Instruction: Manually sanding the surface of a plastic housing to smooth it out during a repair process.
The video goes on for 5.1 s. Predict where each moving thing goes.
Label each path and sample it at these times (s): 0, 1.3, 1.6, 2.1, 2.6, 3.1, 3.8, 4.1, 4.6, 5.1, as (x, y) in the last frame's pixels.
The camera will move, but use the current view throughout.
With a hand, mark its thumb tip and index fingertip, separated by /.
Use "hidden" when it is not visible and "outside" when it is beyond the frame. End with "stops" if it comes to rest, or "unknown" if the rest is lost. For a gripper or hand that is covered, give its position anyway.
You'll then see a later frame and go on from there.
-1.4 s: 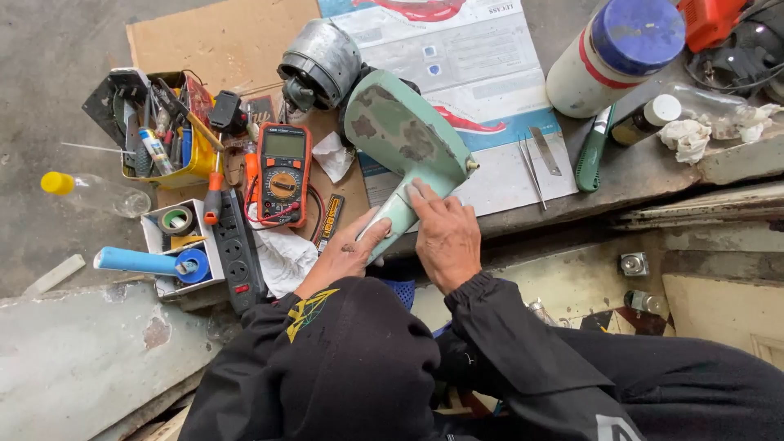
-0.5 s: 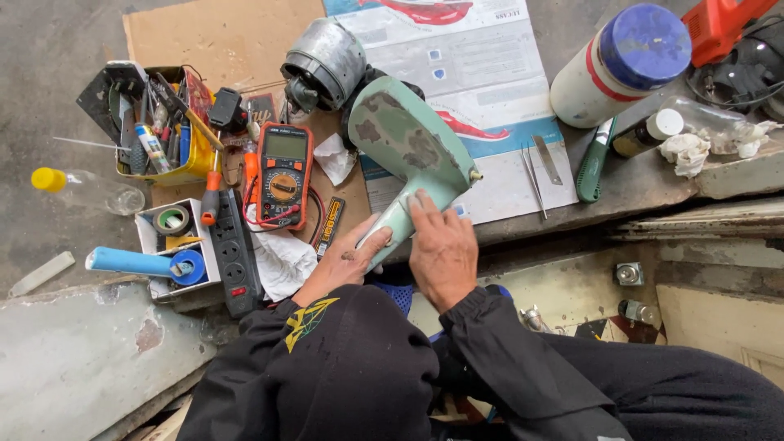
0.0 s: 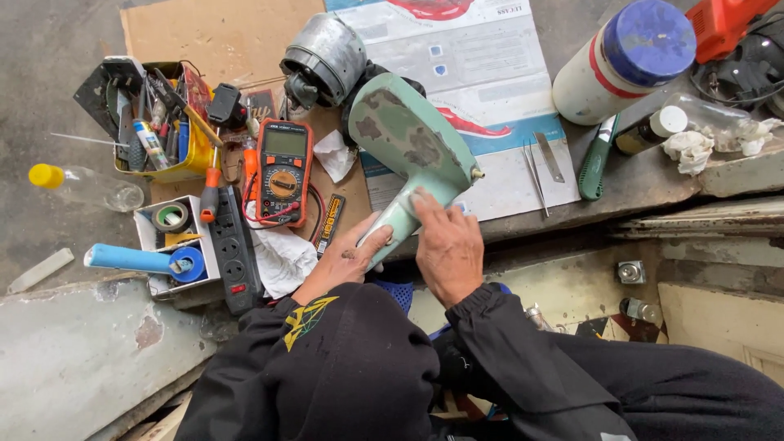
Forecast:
mint green fan base housing: (415, 152) (416, 150) (416, 150) (413, 147) (414, 148) (411, 146) (409, 149) (404, 150) (405, 146) (405, 140)
piece of grey-green sandpaper: (429, 205) (434, 210) (435, 209) (427, 208) (420, 207) (418, 206) (411, 205) (424, 203) (412, 204) (413, 215)
left hand: (408, 234)/(393, 211) (397, 229)/(382, 210) (403, 225)/(389, 210) (393, 217)/(383, 208) (394, 223)/(384, 199) (394, 212)/(383, 193) (390, 217)/(378, 204) (399, 238)/(376, 210) (390, 233)/(366, 201) (385, 229)/(367, 199)
right hand: (431, 226)/(414, 197) (436, 233)/(424, 203) (440, 229)/(426, 199) (427, 239)/(410, 209) (434, 227)/(412, 199) (436, 219)/(406, 200) (432, 222)/(396, 204) (450, 222)/(422, 200) (434, 225)/(400, 202) (432, 236)/(397, 212)

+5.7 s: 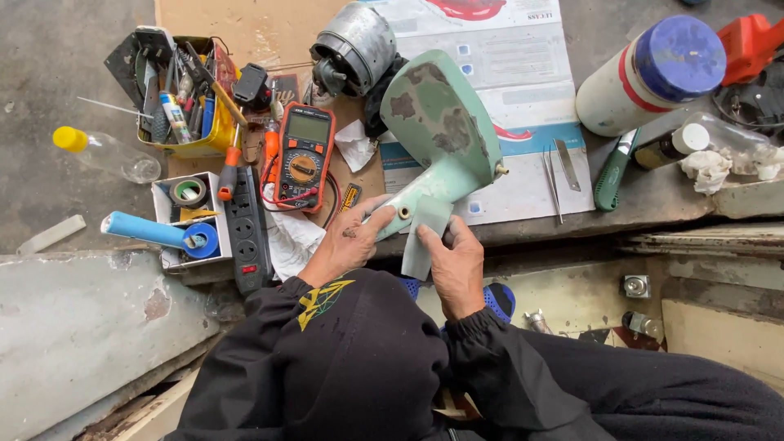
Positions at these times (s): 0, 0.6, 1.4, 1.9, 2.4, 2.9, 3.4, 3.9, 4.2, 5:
mint green fan base housing: (442, 136) (441, 138) (459, 141) (451, 167) (440, 169) (440, 163) (435, 162) (428, 162) stops
piece of grey-green sandpaper: (424, 236) (434, 240) (449, 236) (482, 263) (477, 250) (470, 267) (469, 258) (465, 270) (462, 277) (470, 262)
left hand: (392, 207)/(389, 196) (408, 214)/(404, 211) (445, 195)/(422, 216) (472, 229)/(443, 232) (443, 233)/(443, 241) (452, 229)/(445, 230) (438, 229)/(452, 241) (430, 233)/(452, 257) (433, 224)/(447, 227) (437, 226)/(458, 234)
right hand: (418, 222)/(422, 219) (425, 223)/(430, 230) (451, 213)/(442, 217) (469, 249)/(468, 260) (469, 237)/(469, 248) (459, 247)/(461, 263) (455, 233)/(464, 247) (450, 248)/(460, 256) (452, 254)/(462, 264) (459, 229)/(468, 244)

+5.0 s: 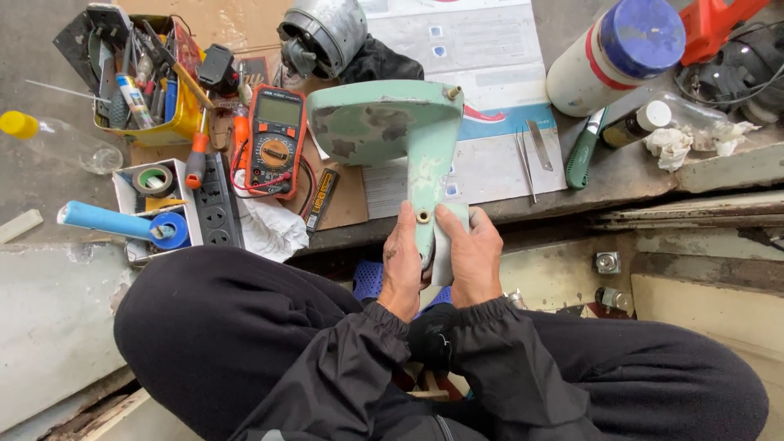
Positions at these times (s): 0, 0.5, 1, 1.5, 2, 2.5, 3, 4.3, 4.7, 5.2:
mint green fan base housing: (401, 135) (398, 134) (396, 134) (400, 136) (402, 134) (402, 136) (413, 135) (422, 141) stops
piece of grey-green sandpaper: (447, 239) (443, 260) (450, 252) (453, 217) (447, 247) (444, 258) (459, 244) (493, 194) (718, 120) (524, 247)
left hand: (414, 204)/(435, 213) (410, 197)/(426, 200) (408, 206)/(434, 228) (408, 205)/(434, 230) (408, 205)/(433, 225) (422, 198)/(433, 196) (437, 207)/(425, 209) (442, 210)/(453, 212) (467, 209)/(449, 207) (460, 206)/(452, 208)
right hand: (436, 206)/(445, 221) (428, 229)/(439, 242) (433, 220)/(438, 232) (432, 180)/(439, 188) (432, 213)/(436, 220) (439, 225)/(444, 239) (456, 217)/(462, 230) (498, 162)/(503, 168) (731, 69)/(719, 53) (523, 226)/(526, 222)

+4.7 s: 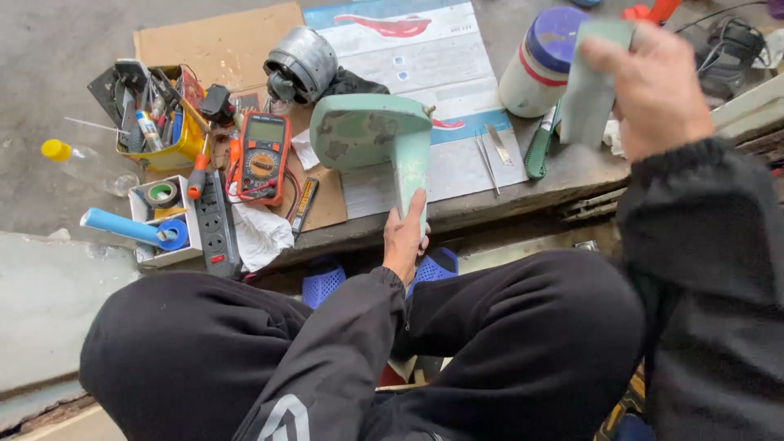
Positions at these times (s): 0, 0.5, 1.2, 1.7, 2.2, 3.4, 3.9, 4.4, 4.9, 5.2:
mint green fan base housing: (383, 140) (390, 148) (379, 138) (379, 144) (377, 146) (386, 142) (390, 145) (393, 143) (398, 124) (397, 108)
piece of grey-green sandpaper: (593, 83) (489, 233) (438, 222) (434, 212) (429, 209) (439, 217) (445, 191) (440, 197) (455, 187) (453, 193)
left hand: (422, 193)/(415, 201) (423, 198)/(423, 205) (403, 180)/(424, 192) (397, 195)/(414, 204) (397, 196)/(418, 222) (394, 193)/(423, 227) (397, 194)/(425, 223) (401, 192)/(426, 226) (401, 165)/(416, 196) (398, 158)/(394, 172)
right hand: (585, 41)/(581, 32) (485, 213)/(489, 211) (424, 201)/(428, 213) (416, 185)/(424, 199) (407, 185)/(418, 198) (401, 202)/(423, 209) (418, 159)/(439, 171) (411, 166)/(429, 179) (448, 150)/(446, 164) (441, 175)/(446, 166)

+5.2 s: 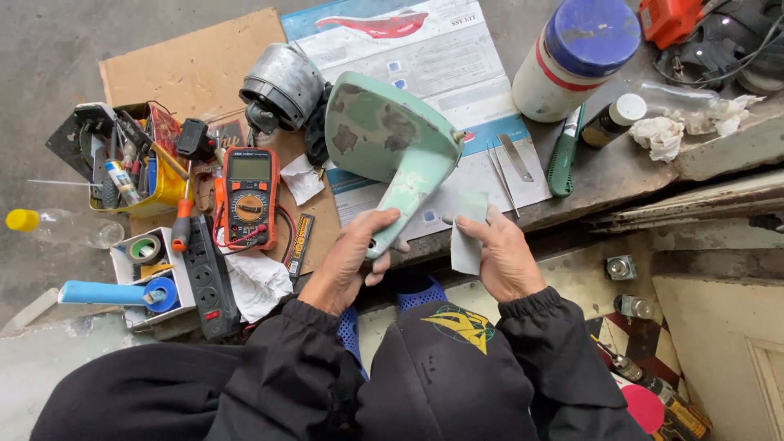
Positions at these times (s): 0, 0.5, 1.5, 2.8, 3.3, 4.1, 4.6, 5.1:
mint green fan base housing: (397, 145) (399, 154) (390, 155) (383, 163) stops
piece of grey-green sandpaper: (468, 233) (463, 222) (419, 214) (416, 204) (412, 208) (417, 211) stops
left hand: (402, 206)/(399, 214) (364, 210)/(368, 225) (361, 225)/(366, 222) (362, 233)/(371, 228) (363, 233)/(374, 230) (363, 234)/(374, 232) (363, 234)/(375, 232) (372, 235)/(382, 234)
right hand: (453, 215)/(459, 199) (466, 214)/(462, 189) (429, 229)/(409, 207) (433, 223)/(402, 203) (426, 228)/(399, 210) (423, 231)/(401, 215) (431, 232)/(408, 217) (430, 237)/(404, 221)

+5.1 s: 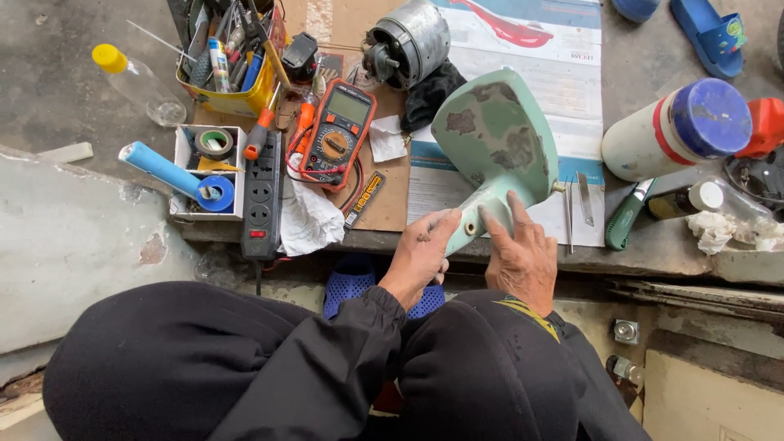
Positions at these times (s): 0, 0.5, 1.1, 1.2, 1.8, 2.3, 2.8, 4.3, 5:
left hand: (461, 213)/(454, 216) (459, 213)/(453, 217) (466, 222)/(458, 222) (462, 218)/(454, 219) (464, 221)/(454, 224) (460, 214)/(452, 216) (450, 212)/(443, 206) (461, 217)/(447, 215) (479, 234)/(442, 213)

